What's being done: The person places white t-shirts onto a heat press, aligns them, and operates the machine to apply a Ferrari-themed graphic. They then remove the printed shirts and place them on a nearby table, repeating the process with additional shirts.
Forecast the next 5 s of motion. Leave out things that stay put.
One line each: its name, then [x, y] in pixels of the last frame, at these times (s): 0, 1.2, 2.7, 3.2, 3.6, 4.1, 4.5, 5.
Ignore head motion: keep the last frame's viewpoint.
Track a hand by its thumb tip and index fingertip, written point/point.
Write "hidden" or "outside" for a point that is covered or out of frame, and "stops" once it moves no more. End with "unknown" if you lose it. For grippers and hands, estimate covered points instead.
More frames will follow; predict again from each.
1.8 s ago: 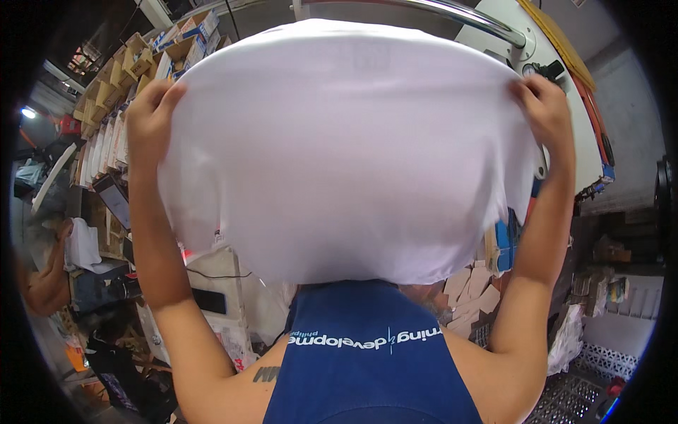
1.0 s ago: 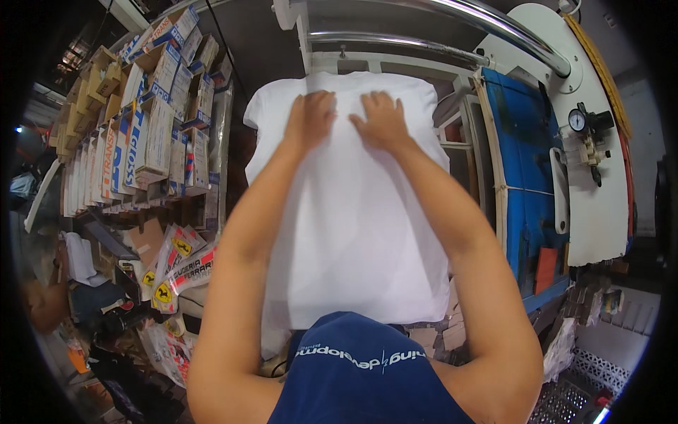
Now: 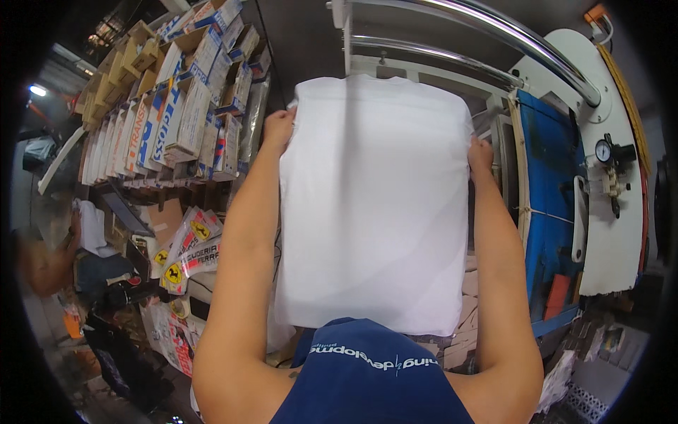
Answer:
left hand: [295, 107]/[296, 118] [279, 286]/[284, 283] [274, 274]/[277, 273] [380, 124]/[383, 110] [322, 109]/[320, 99] [285, 118]/[287, 124] [303, 129]/[304, 129] [213, 299]/[211, 298]
right hand: [471, 134]/[467, 139] [458, 291]/[455, 293] [464, 279]/[460, 281] [388, 128]/[393, 111] [448, 115]/[453, 115] [472, 135]/[466, 138] [468, 139]/[467, 142] [411, 218]/[421, 195]

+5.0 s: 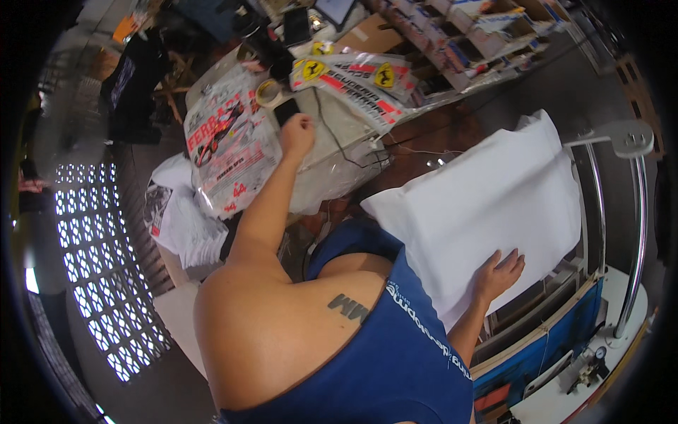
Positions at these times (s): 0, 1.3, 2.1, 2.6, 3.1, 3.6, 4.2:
Ferrari car graphic transfer sheet: [225, 138] [223, 140] [516, 227] [509, 226] [506, 223] [505, 225] [511, 228]
left hand: [310, 123]/[308, 119] [238, 138]/[235, 131] [443, 225]/[464, 208] [527, 156]/[537, 153] [535, 138]/[538, 139] [543, 140]/[539, 135] [439, 209]/[457, 199]
right hand: [500, 253]/[518, 250] [506, 250]/[519, 247] [506, 280]/[517, 283] [462, 286]/[486, 282] [463, 287]/[486, 285] [465, 287]/[488, 286] [469, 284]/[491, 283]

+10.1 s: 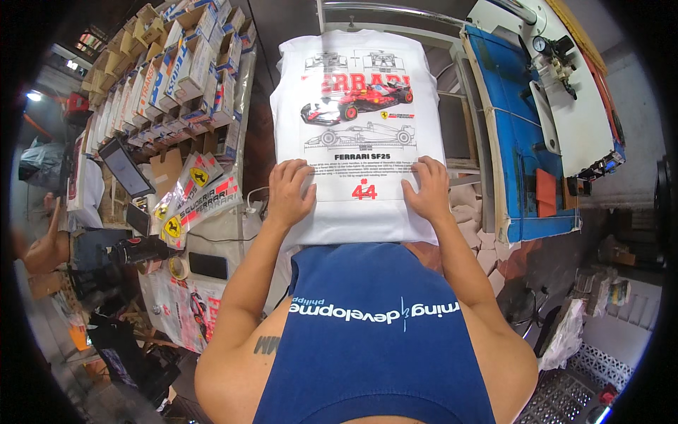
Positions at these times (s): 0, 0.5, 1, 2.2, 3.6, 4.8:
white t-shirt: [358, 130] [358, 130] [358, 130] [359, 132] [317, 220] [317, 220]
left hand: [310, 188]/[311, 170] [310, 187]/[311, 170] [261, 147]/[261, 148] [264, 175]/[263, 161] [302, 197]/[304, 189] [296, 199]/[296, 188]
right hand: [406, 183]/[415, 168] [405, 183]/[414, 170] [445, 158]/[439, 162] [456, 169]/[454, 165] [417, 190]/[422, 180] [567, 182]/[573, 182]

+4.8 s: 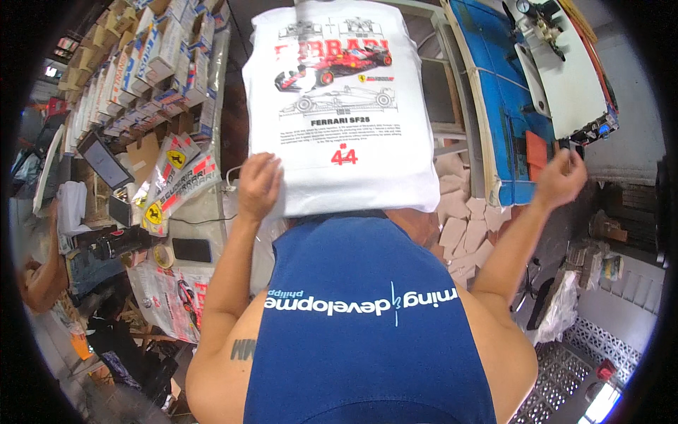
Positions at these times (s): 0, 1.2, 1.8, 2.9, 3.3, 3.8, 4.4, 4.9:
heat press head with blue platen and control box: [528, 85] [382, 63] [307, 82] [335, 100] [314, 98] [302, 92] [306, 87] [310, 88]
left hand: [274, 171]/[273, 159] [235, 220]/[226, 205] [300, 281]/[300, 281] [343, 306]/[342, 304] [193, 238]/[194, 241] [192, 230]/[178, 247] [199, 258]/[192, 256] [206, 254]/[207, 255]
right hand: [559, 145]/[566, 146] [397, 121]/[484, 70] [323, 99]/[395, 45] [312, 136]/[331, 107] [311, 135]/[333, 111] [326, 120]/[354, 126] [330, 114]/[354, 104] [335, 107]/[359, 101]

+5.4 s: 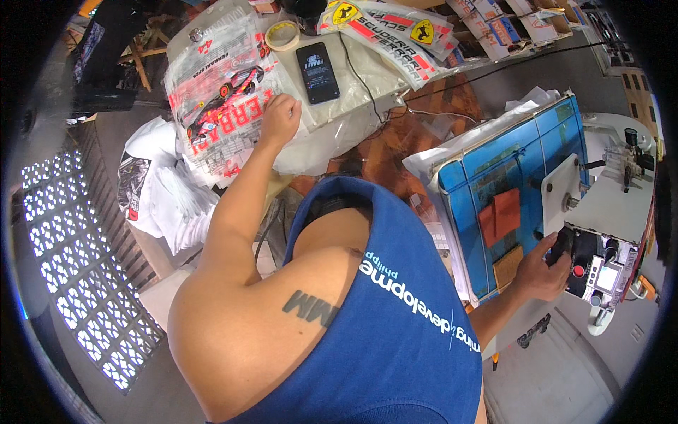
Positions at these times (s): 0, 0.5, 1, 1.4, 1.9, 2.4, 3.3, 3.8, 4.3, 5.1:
heat press head with blue platen and control box: [556, 199] [557, 197] [557, 201] [559, 201] [560, 203] [557, 202] [557, 197] [558, 198] [572, 199] [571, 252]
left hand: [299, 103]/[295, 105] [296, 98]/[294, 85] [298, 104]/[295, 87] [298, 104]/[295, 88] [298, 103]/[295, 87] [298, 103]/[295, 86] [326, 93]/[317, 93] [333, 89]/[323, 89] [347, 114]/[342, 115] [359, 137]/[353, 139]
right hand: [557, 232]/[562, 247] [556, 236]/[561, 248] [563, 253]/[568, 263] [564, 255]/[568, 263] [564, 251]/[570, 264] [563, 247]/[569, 264] [555, 233]/[559, 253] [553, 234]/[558, 253] [549, 237]/[559, 249] [543, 302]/[542, 306]

